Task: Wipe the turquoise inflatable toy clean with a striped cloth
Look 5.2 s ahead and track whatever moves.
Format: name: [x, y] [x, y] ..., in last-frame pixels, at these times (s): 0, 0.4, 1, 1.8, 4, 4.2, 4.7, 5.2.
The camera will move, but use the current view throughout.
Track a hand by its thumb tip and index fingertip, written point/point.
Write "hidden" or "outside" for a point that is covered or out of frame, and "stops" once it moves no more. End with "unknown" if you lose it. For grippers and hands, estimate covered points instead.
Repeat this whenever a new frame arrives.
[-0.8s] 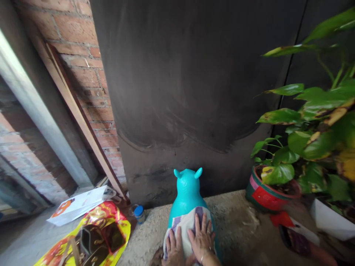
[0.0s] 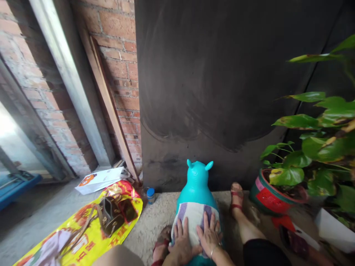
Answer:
white and purple striped cloth: [195, 222] [195, 220] [196, 228] [196, 230] [203, 221] [202, 224] [202, 206] [200, 215]
left hand: [198, 251]/[185, 220] [200, 243]/[184, 216] [191, 254]/[184, 226] [191, 250]/[183, 225] [198, 212]/[197, 215] [191, 217]/[192, 218] [192, 202]/[187, 201] [181, 228]/[187, 232]
right hand: [199, 226]/[206, 214] [198, 214]/[203, 202] [198, 241]/[205, 225] [200, 239]/[206, 225] [200, 209]/[200, 207] [204, 215]/[205, 214] [213, 187]/[213, 191] [221, 237]/[221, 244]

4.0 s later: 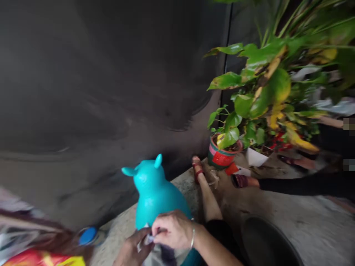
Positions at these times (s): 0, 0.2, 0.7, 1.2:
white and purple striped cloth: [161, 253] outside [148, 246] [161, 233]
left hand: [152, 244]/[154, 244] outside/[144, 263] [136, 244]/[128, 248] outside
right hand: [152, 242]/[151, 239] [156, 255]/[155, 255] [155, 210]/[157, 216] [189, 242]/[190, 251]

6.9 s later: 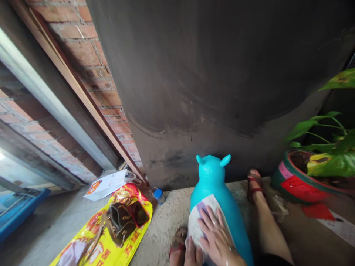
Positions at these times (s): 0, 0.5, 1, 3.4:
white and purple striped cloth: [206, 224] [208, 214] [217, 244] [213, 221]
right hand: [203, 242]/[196, 224] [212, 216]/[205, 204] [226, 260]/[232, 240] [216, 216]/[219, 202]

